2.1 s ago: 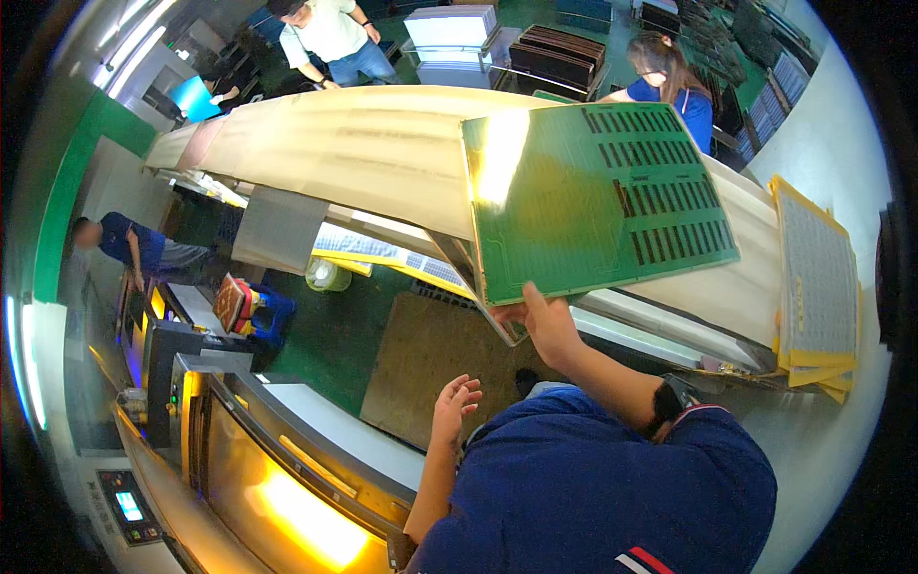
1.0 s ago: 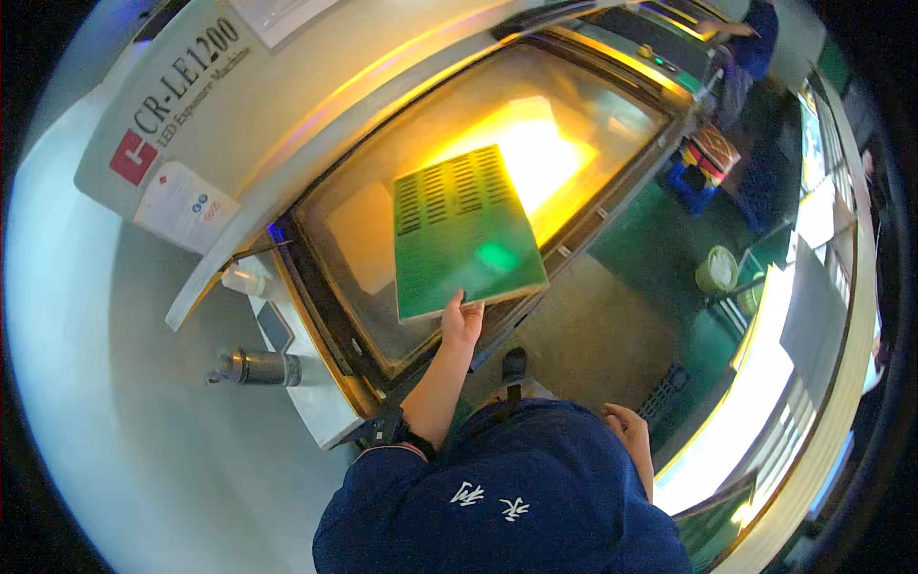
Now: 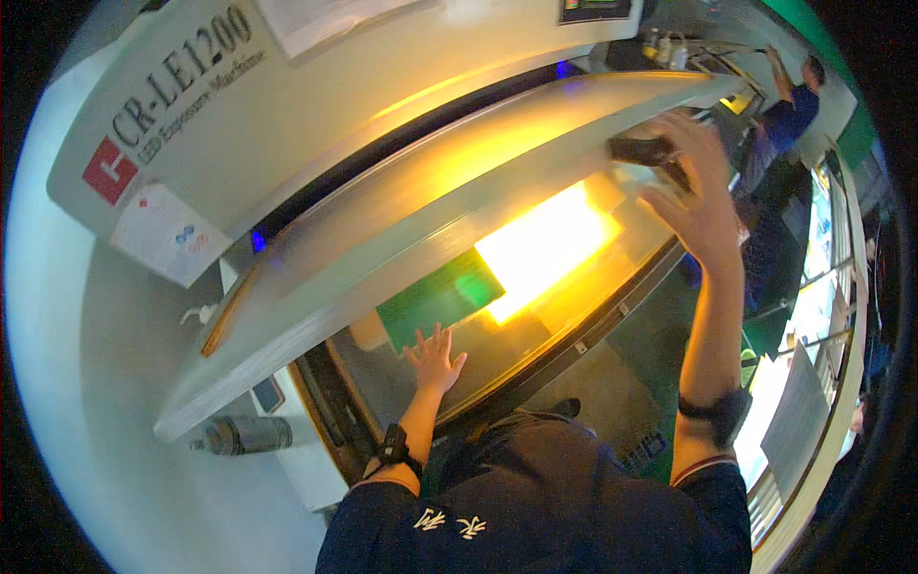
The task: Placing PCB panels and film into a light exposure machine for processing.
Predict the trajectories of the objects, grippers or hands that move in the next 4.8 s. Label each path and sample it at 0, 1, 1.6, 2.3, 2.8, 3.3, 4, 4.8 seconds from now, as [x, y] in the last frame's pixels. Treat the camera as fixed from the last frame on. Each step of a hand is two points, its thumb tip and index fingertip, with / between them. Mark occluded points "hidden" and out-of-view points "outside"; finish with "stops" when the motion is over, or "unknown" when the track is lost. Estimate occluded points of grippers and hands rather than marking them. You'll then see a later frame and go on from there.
green PCB panel with rows of dark slots: [428, 295] [416, 269] stops
yellow squeegee with blue edge: hidden hidden hidden hidden hidden hidden [631, 388] [414, 278]
exposure frame with clear hinged lid and black handle: [438, 194] [490, 234] [486, 241] [494, 255] stops
right hand: [641, 181]/[660, 127] [589, 377]/[602, 366] [593, 379]/[601, 375] [613, 386]/[605, 373] [616, 307]/[615, 291] [629, 318]/[626, 309] [693, 353]/[675, 350] [471, 270]/[449, 262]

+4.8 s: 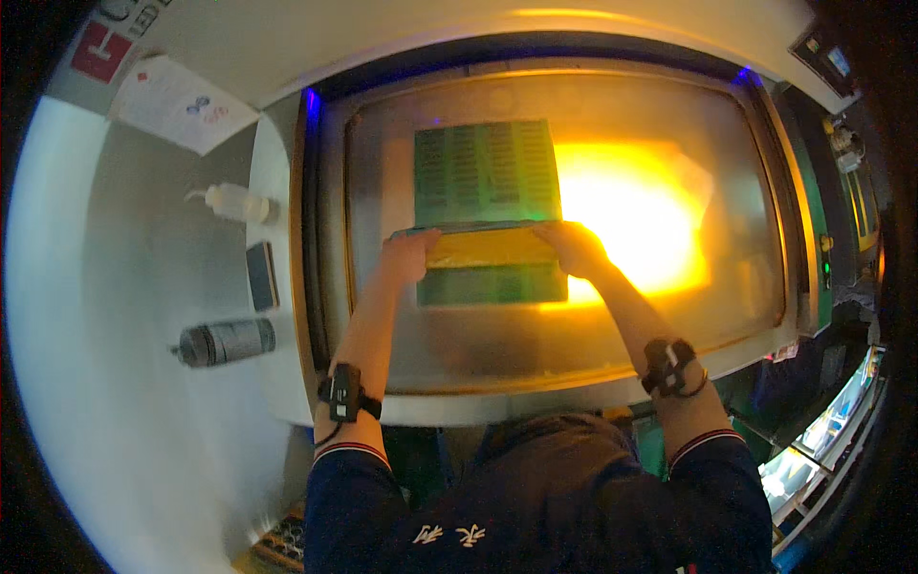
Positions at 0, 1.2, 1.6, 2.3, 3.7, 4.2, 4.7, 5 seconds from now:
yellow squeegee with blue edge: [488, 245] [519, 360] [548, 362] [527, 105] [637, 339] [535, 357] [539, 127] [605, 275]
left hand: [417, 260]/[434, 228] [447, 374]/[470, 337] [479, 376]/[499, 345] [477, 123]/[489, 92] [587, 394]/[594, 351] [466, 393]/[485, 358] [510, 178]/[502, 150] [536, 298]/[548, 266]
right hand: [555, 252]/[536, 229] [581, 368]/[567, 341] [604, 367]/[593, 345] [588, 116]/[563, 93] [807, 284]/[826, 283] [684, 407]/[705, 386] [655, 417]/[687, 398] [658, 380]/[693, 348]

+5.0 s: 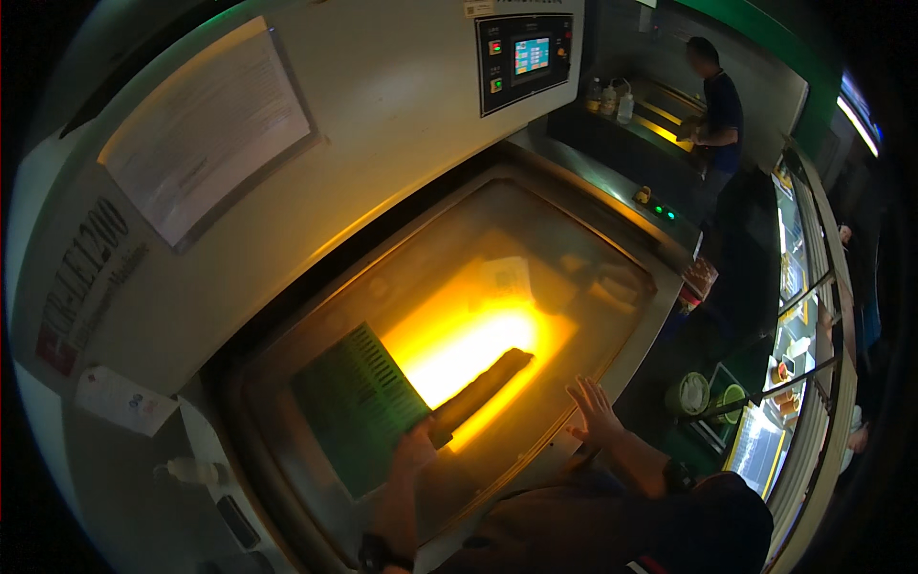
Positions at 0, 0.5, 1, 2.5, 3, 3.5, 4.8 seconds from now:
dark glossy PCB panel: hidden hidden hidden hidden hidden [353, 416] outside
yellow squeegee with blue edge: [473, 396] [487, 442] [537, 405] hidden hidden hidden [564, 430]
exposure frame with clear hinged lid and black handle: hidden hidden [360, 267] [415, 410] [373, 424] [352, 359] [308, 399]
left hand: [434, 448]/[429, 421] [458, 491]/[447, 461] [561, 516]/[525, 515] [466, 555]/[453, 542] [396, 461]/[350, 482] [362, 492]/[319, 500] outside
right hand: [567, 429]/[571, 388] [527, 415]/[503, 413] [576, 373]/[559, 369] [623, 434]/[634, 411] [627, 413]/[635, 402] [616, 266]/[630, 233] outside

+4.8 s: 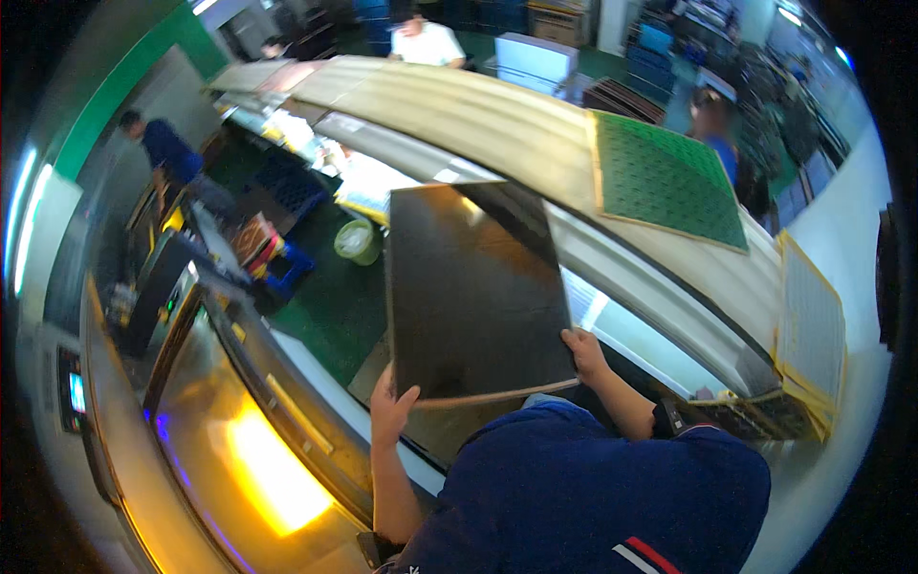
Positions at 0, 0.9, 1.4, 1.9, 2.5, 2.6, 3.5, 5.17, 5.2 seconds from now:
green PCB panel with fine repeating pattern: [666, 179] [650, 228] [471, 281] [293, 540] [300, 565] stops
dark glossy PCB panel: [476, 291] [579, 289] [628, 288] hidden hidden hidden hidden hidden hidden
exposure frame with clear hinged lid and black handle: [122, 459] [122, 459] [122, 459] [122, 459] [122, 459] [122, 459] [243, 510] [237, 489] [237, 489]
left hand: [418, 393]/[408, 366] [591, 302]/[586, 276] [398, 359]/[396, 346] [336, 541]/[338, 539] [337, 538]/[331, 541] [344, 537]/[332, 550] [335, 457]/[325, 456] [326, 494]/[310, 512] [325, 494]/[309, 512]
right hand: [563, 331]/[557, 339] [607, 311]/[593, 322] [557, 379]/[551, 382] [495, 389]/[495, 389] [309, 456]/[294, 453] [239, 455]/[215, 454] [283, 419]/[275, 413] [320, 364]/[315, 370] [320, 362]/[315, 369]

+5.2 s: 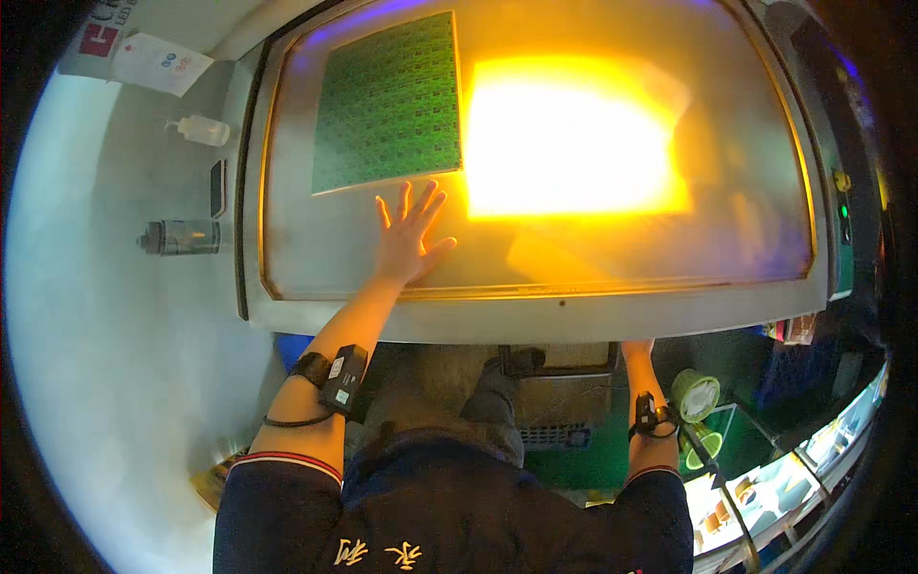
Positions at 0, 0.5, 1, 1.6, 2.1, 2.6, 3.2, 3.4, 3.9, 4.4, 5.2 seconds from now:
yellow squeegee with blue edge: hidden [620, 408] [666, 343] [418, 299] [367, 28] [388, 167] [451, 294] [435, 212] [412, 8] [458, 65] [523, 235]
left hand: [454, 241]/[442, 193] [449, 229]/[434, 184] [465, 250]/[451, 192] [337, 312]/[345, 279] [317, 61]/[331, 38] [309, 185]/[328, 152] [357, 318]/[379, 275] [344, 228]/[367, 186] [352, 27]/[370, 3] [380, 87]/[395, 56] [447, 294]/[468, 243]
right hand: [627, 314]/[627, 301] [592, 464]/[597, 454] [660, 447]/[673, 423] [469, 303]/[461, 273] [433, 12]/outside [442, 156]/[439, 136] [514, 303]/[501, 276] [506, 203]/[487, 173] outside [540, 68]/[528, 53] [788, 214]/[799, 207]

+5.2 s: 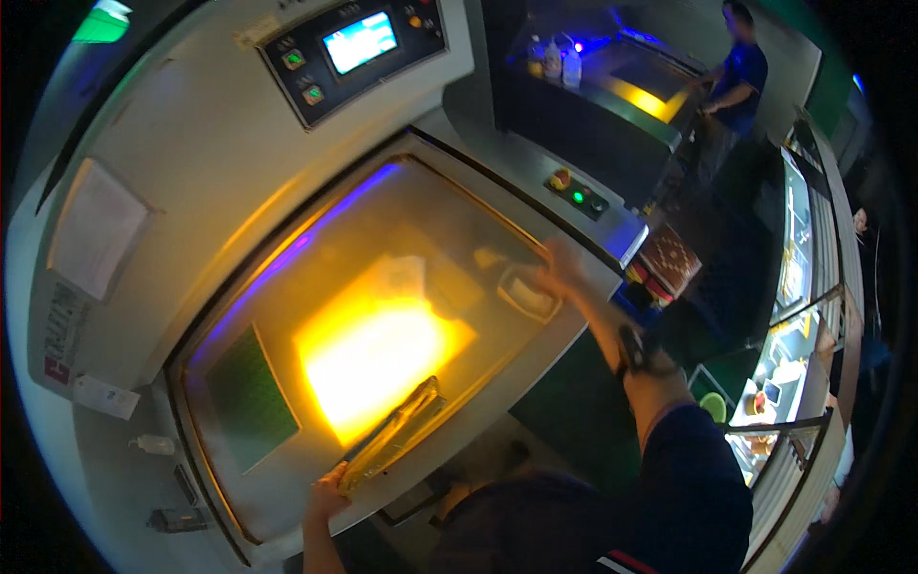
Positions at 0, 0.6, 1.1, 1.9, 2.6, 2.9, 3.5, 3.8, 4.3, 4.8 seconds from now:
yellow squeegee with blue edge: [387, 438] [392, 453] [390, 455] [377, 471] [266, 330] [346, 423] [356, 452] [391, 440] [442, 406] [417, 422]
left hand: [349, 498]/[345, 464] [349, 512]/[346, 472] [348, 515]/[341, 473] [337, 523]/[331, 489] [268, 373]/[260, 353] [305, 461]/[311, 432] [349, 504]/[328, 471] [399, 490]/[364, 466] [416, 538]/[399, 524] [363, 551]/[354, 533]
right hand: [542, 265]/[549, 247] [579, 235]/[602, 204] [577, 234]/[602, 205] [548, 370]/[540, 341] [454, 493]/[471, 468] [389, 473]/[382, 439] [387, 443]/[363, 438] [433, 404]/[410, 404] [477, 389]/[450, 384] [393, 434]/[388, 417]

